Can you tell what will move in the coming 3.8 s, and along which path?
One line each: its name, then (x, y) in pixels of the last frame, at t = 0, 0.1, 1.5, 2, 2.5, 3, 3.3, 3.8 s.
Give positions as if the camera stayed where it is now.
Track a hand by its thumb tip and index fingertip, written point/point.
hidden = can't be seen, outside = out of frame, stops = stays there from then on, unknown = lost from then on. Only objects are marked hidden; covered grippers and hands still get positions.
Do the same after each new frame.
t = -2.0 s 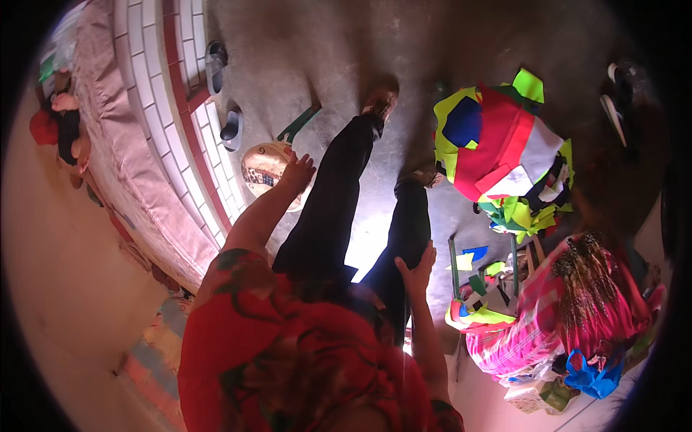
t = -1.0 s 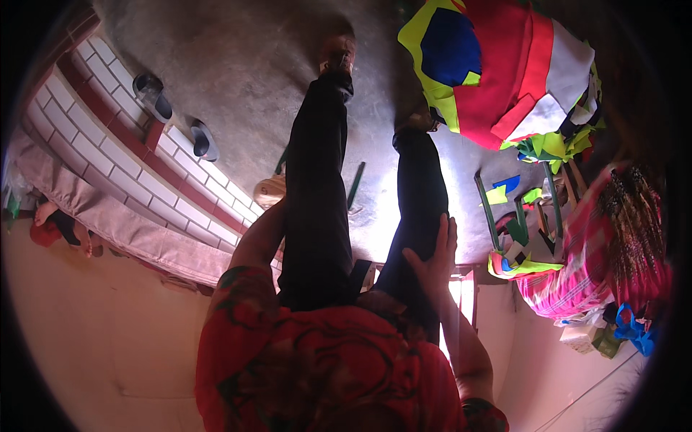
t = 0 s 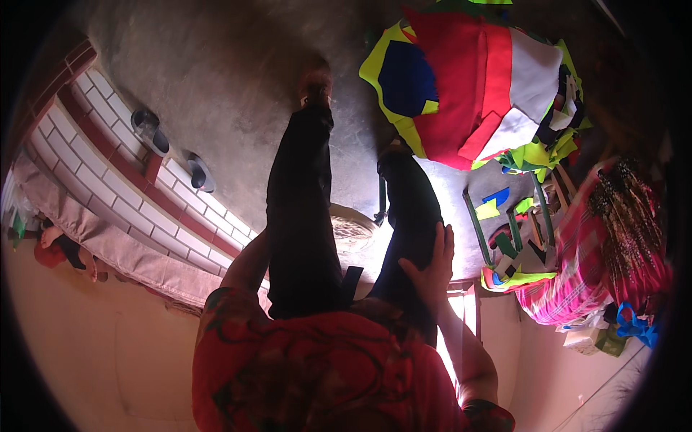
left hand: (322, 205)/(320, 201) (319, 204)/(316, 199) (293, 169)/(292, 159) (285, 145)/(286, 132) (281, 140)/(282, 124) (213, 121)/(207, 105) (291, 156)/(273, 139) (280, 162)/(270, 144)
right hand: (402, 262)/(442, 224) (403, 261)/(444, 224) (410, 231)/(460, 225) (412, 224)/(461, 226) (416, 223)/(464, 228) (421, 221)/(469, 226) (428, 226)/(471, 234) (476, 168)/(467, 160)

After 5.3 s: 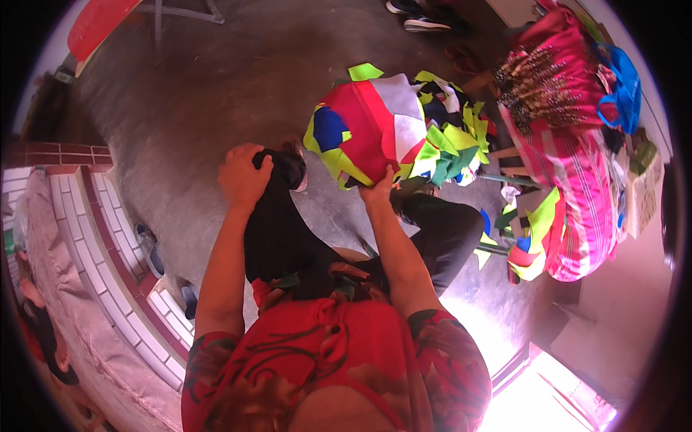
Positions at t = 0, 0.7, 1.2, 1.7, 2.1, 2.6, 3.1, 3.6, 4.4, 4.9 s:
stool stacked with red, grey and blue fabric: (365, 130) (362, 153) (368, 158) stops
stool stacked with lime, red and grey fabric: (535, 234) (535, 234) (535, 234) (539, 235) (536, 232) (530, 235) (511, 258) (491, 270) stops
left hand: (267, 159)/(259, 149) (275, 150)/(269, 138) (263, 149)/(258, 137) (260, 149)/(254, 138) (253, 150)/(246, 138) (258, 152)/(252, 141) (263, 152)/(256, 140) (267, 154)/(260, 141) (364, 217)/(381, 186) (365, 198)/(377, 181)
right hand: (390, 163)/(378, 160) (364, 194)/(357, 193) (523, 249)/(508, 229) (526, 244)/(523, 230) (529, 244)/(524, 226) (527, 251)/(520, 235) (506, 285)/(500, 270) (474, 292)/(466, 272) (426, 294)/(446, 280) (417, 286)/(445, 268)

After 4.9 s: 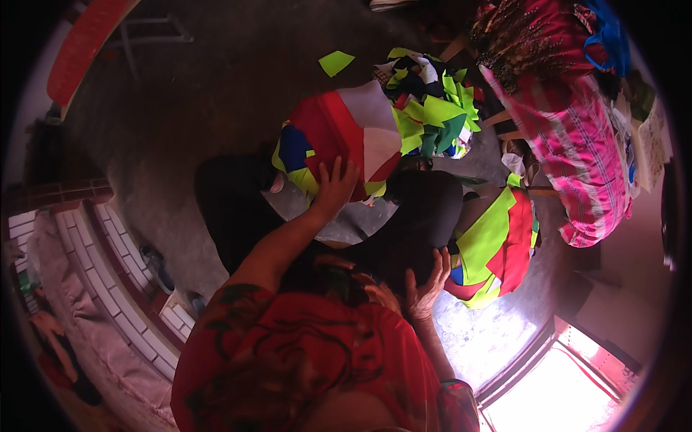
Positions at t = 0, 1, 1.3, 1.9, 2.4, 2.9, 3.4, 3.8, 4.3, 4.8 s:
large lime-green fabric piece: (483, 233) (483, 233) (483, 233) (483, 233) (483, 233) (479, 231) (502, 232) (488, 210) (345, 187) (305, 142)
left hand: (348, 187)/(356, 168) (346, 191)/(368, 178) (349, 178)/(367, 169) (339, 206)/(358, 198) (334, 220)/(355, 210) (319, 233)/(340, 218) (320, 208)/(326, 193) (326, 188)/(328, 175) (313, 176)/(328, 171) (296, 133)/(300, 122)
right hand: (410, 272)/(437, 250) (400, 268)/(429, 246) (396, 268)/(425, 246) (397, 270)/(427, 248) (426, 279)/(435, 264) (501, 209)/(513, 209) (527, 219)/(533, 223) (501, 205)/(511, 192) (367, 172)/(367, 160) (379, 167)/(383, 154)

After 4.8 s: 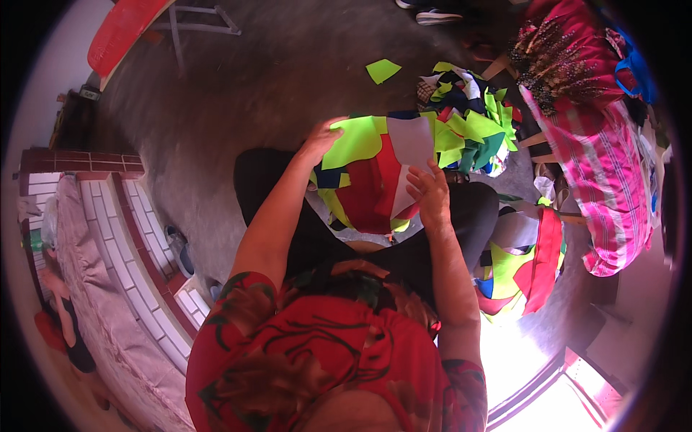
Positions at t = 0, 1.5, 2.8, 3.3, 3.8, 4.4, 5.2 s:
wide red fabric piece: (546, 257) (546, 257) (547, 258) (554, 260) (596, 261) (373, 173) (364, 164)
left hand: (346, 131)/(350, 121) (365, 165)/(370, 137) (357, 162)/(362, 150) (355, 163)/(360, 151) (374, 151)/(379, 148) (353, 150)/(349, 164) (334, 156)/(327, 150)
right hand: (425, 173)/(428, 162) (401, 177)/(401, 166) (536, 233)/(541, 232) (569, 265)/(569, 260) (610, 279)/(612, 271) (372, 225)/(371, 214) (377, 216)/(379, 204)

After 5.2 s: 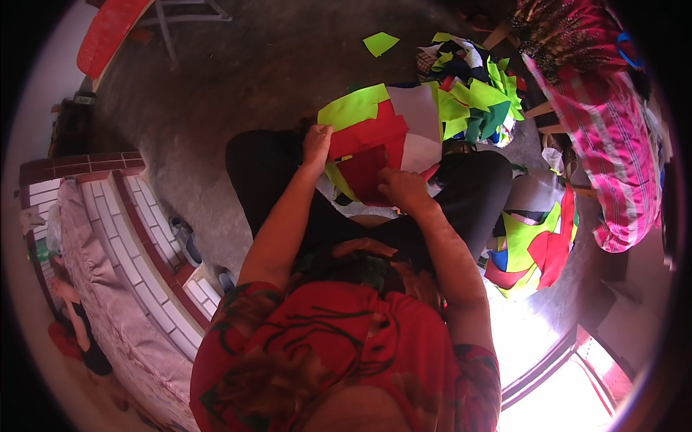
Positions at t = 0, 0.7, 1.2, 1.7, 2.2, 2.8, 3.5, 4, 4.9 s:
short red fabric piece: (555, 257) (555, 257) (555, 257) (555, 257) (555, 257) (547, 258) (566, 271) (486, 148) (377, 152)
left hand: (333, 130)/(326, 125) (321, 150)/(320, 137) (316, 148)/(317, 138) (331, 135)/(328, 126) (342, 149)/(343, 139) (340, 140)/(343, 132) (349, 145)/(350, 137) (354, 132)/(351, 124) (361, 164)/(361, 148)
right hand: (383, 188)/(384, 176) (380, 187)/(385, 177) (380, 188)/(385, 177) (392, 174)/(395, 160) (571, 246)/(580, 244) (549, 274)/(548, 280) (572, 290)/(574, 292) (514, 159)/(529, 141) (414, 140)/(418, 127)

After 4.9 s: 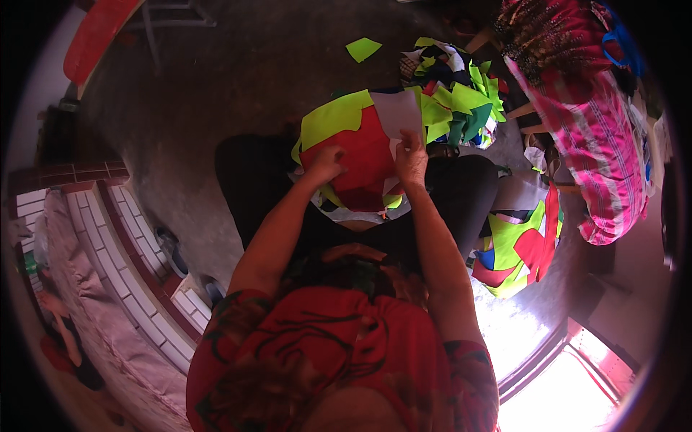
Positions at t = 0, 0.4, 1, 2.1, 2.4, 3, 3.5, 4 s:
long red fabric strip: (551, 214) (551, 214) (551, 214) (557, 241) (596, 229) (424, 47) (389, 112) (348, 118)
left hand: (345, 170)/(346, 154) (341, 168)/(340, 154) (334, 163)/(329, 152) (333, 167)/(334, 155) (342, 165)/(336, 152) (349, 167)/(344, 157) (353, 163)/(345, 157) (313, 97)/(343, 93)
right hand: (399, 145)/(402, 132) (372, 169)/(373, 155) (433, 160)/(438, 147) (574, 280)/(572, 281) (609, 236)/(613, 237) (479, 58)/(478, 49) (423, 119)/(426, 116) (364, 117)/(360, 109)

